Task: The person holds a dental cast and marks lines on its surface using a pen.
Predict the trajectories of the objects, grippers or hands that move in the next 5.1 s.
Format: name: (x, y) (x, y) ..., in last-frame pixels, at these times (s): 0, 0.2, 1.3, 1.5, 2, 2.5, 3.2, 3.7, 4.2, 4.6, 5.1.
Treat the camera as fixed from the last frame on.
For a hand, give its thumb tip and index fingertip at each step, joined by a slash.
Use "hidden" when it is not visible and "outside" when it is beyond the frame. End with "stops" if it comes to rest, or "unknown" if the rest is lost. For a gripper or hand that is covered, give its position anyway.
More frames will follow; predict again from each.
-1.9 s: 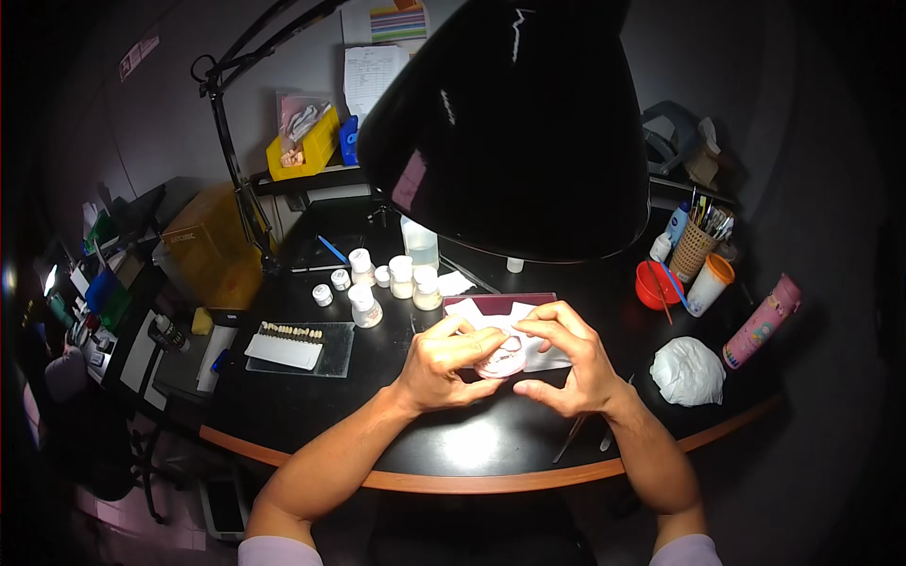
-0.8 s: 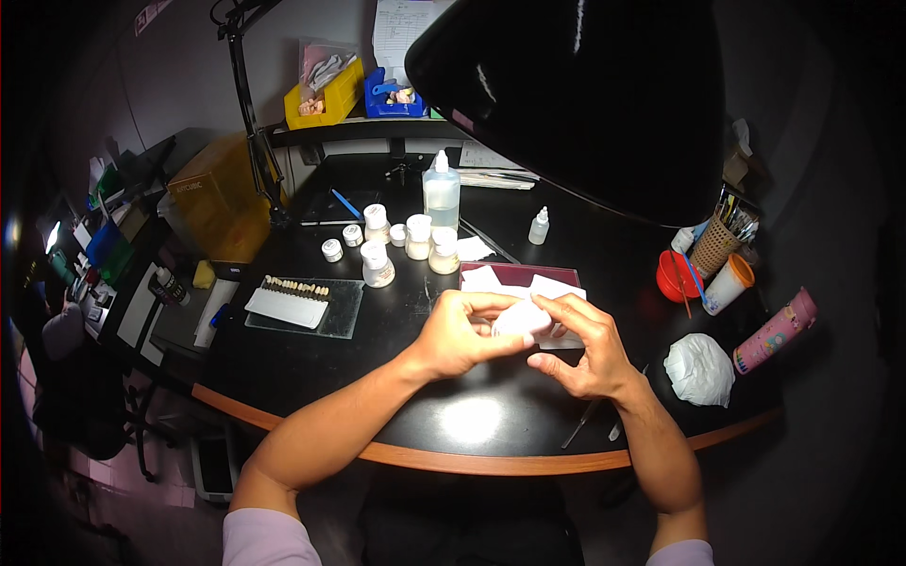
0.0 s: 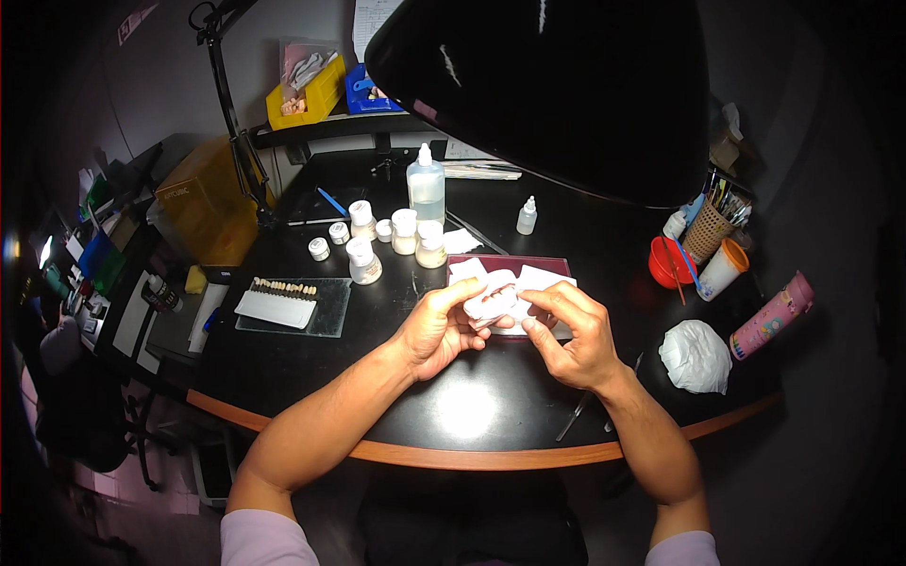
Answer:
white lower dental cast with crown: (497, 310) (494, 318) (500, 342) (504, 348) (505, 325) (504, 323) (502, 324) (495, 327) (503, 323) stops
white upper dental cast: (490, 289) (494, 293) (522, 317) (526, 319) (508, 300) stops
left hand: (478, 277)/(502, 287) (484, 284)/(504, 297) (511, 312)/(521, 336) (519, 317)/(527, 339) (495, 292)/(515, 311) (489, 283)/(513, 307) (489, 284)/(512, 306) (493, 289)/(508, 317) stops
right hand: (529, 323)/(522, 296) (523, 337)/(509, 308) (518, 335)/(516, 323) (524, 336)/(518, 326) (529, 326)/(522, 302) (517, 327)/(519, 308) (517, 328)/(523, 304) (516, 330)/(509, 318) (521, 324)/(533, 301) (517, 325)/(516, 318) (516, 329)/(517, 323)

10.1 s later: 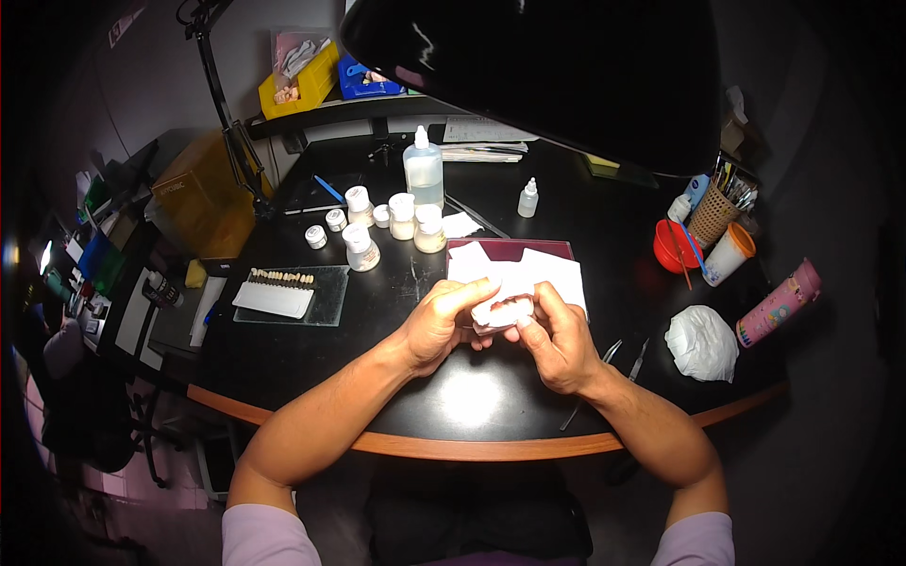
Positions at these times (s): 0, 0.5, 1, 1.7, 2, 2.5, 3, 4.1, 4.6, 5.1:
black desk lamp: (537, 65) (537, 65) (537, 65) (537, 65) (537, 65) (537, 65) (537, 65) (537, 65) (542, 34) (560, 35)

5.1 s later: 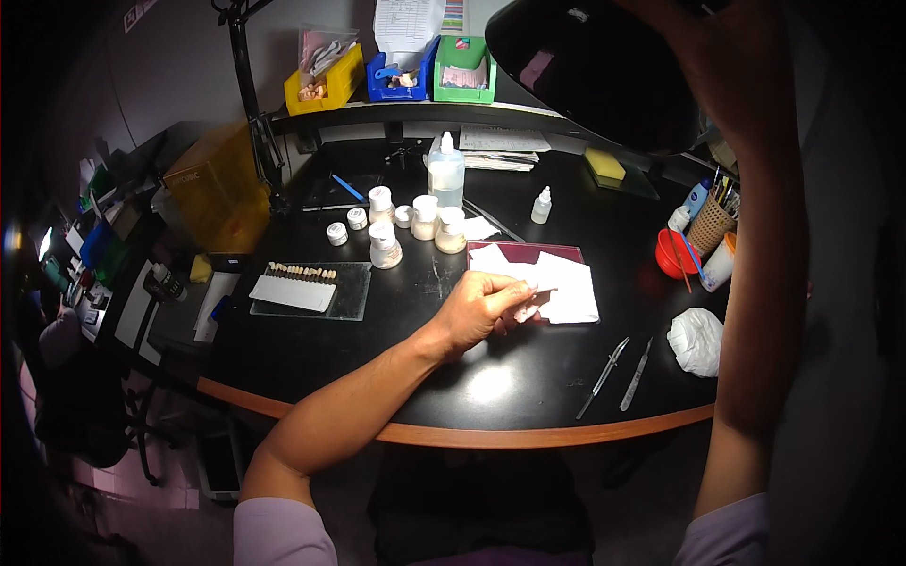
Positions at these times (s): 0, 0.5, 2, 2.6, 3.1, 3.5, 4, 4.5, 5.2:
white lower dental cast with crown: (529, 307) (520, 300) (522, 302) (521, 306) (522, 307) (524, 307) (523, 304) (511, 314) (513, 322)
white upper dental cast: (537, 286) (532, 284) (516, 279) (516, 282) (517, 284) (521, 286) (518, 280) (507, 294) (519, 300)
black desk lamp: (597, 64) (606, 43) (635, 96) stops
left hand: (533, 285)/(540, 302) (539, 305)/(529, 276) (498, 262)/(531, 289) (498, 262)/(530, 287) (499, 266)/(528, 290) (504, 268)/(530, 292) (498, 263)/(532, 289) (493, 271)/(524, 299) (502, 277)/(524, 317)

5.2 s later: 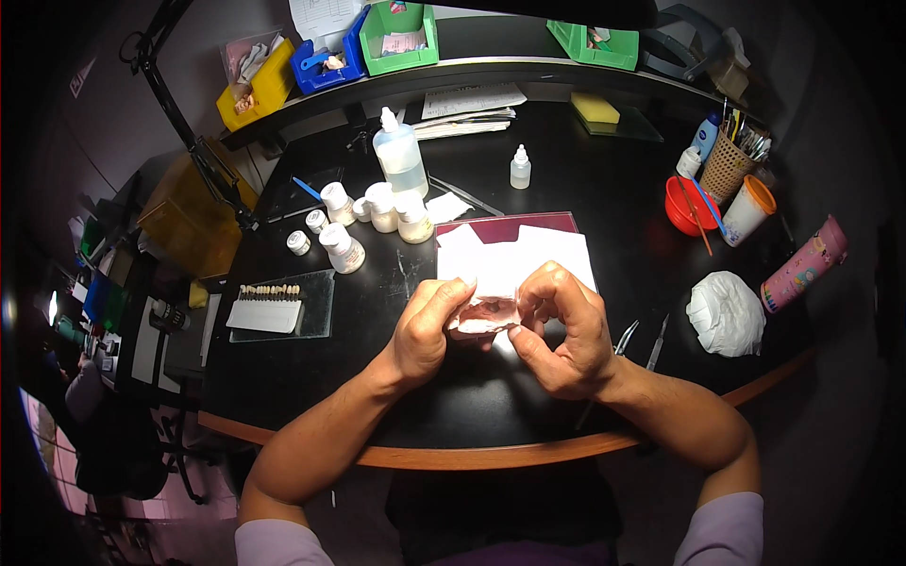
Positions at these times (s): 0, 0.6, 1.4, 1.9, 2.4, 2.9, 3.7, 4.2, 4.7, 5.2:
white lower dental cast with crown: (484, 324) (484, 321) (491, 326) (502, 310) (511, 300) (507, 290) (501, 289) (504, 294) (496, 280) (497, 287)
white upper dental cast: (488, 297) (488, 295) (495, 293) (548, 254) (558, 266) (552, 281) (537, 289) (546, 286) (526, 279) (522, 284)
left hand: (462, 273)/(500, 314) (462, 271)/(494, 315) (462, 268)/(516, 297) (484, 301)/(515, 297) (503, 302)/(518, 280) (508, 308)/(505, 269) (511, 313)/(496, 265) (516, 318)/(499, 272) (511, 310)/(491, 263) (512, 315)/(491, 268)
right hand: (519, 329)/(526, 308) (508, 331)/(522, 307) (519, 304)/(514, 278) (571, 259)/(554, 239) (584, 260)/(560, 239) (538, 305)/(540, 259) (533, 315)/(527, 236) (534, 307)/(526, 240) (538, 317)/(516, 234) (539, 320)/(509, 243)

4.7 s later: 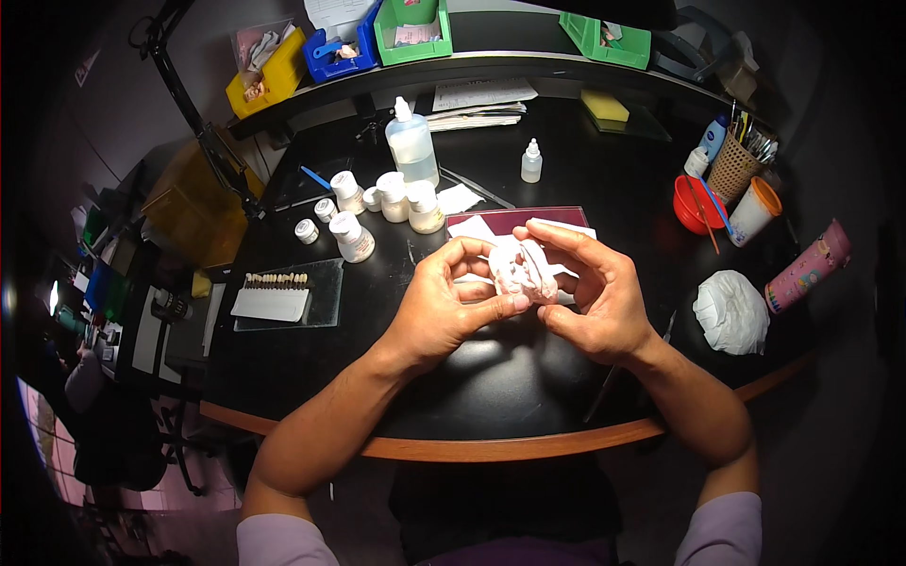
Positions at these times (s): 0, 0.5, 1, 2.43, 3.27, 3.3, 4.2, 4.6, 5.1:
white upper dental cast: (538, 270) (534, 275) (538, 266) (535, 252) stops
left hand: (523, 301)/(502, 254) (524, 305)/(503, 259) (525, 297)/(510, 246) (516, 287)/(505, 230) (516, 291)/(502, 240) (516, 290)/(502, 241) (516, 287)/(511, 237) stops
right hand: (549, 308)/(529, 225) (550, 311)/(522, 234) (546, 308)/(527, 227) (544, 288)/(538, 234) (545, 289)/(531, 239) (545, 288)/(531, 238) (538, 289)/(530, 233) (535, 288)/(528, 234) (540, 280)/(529, 235)

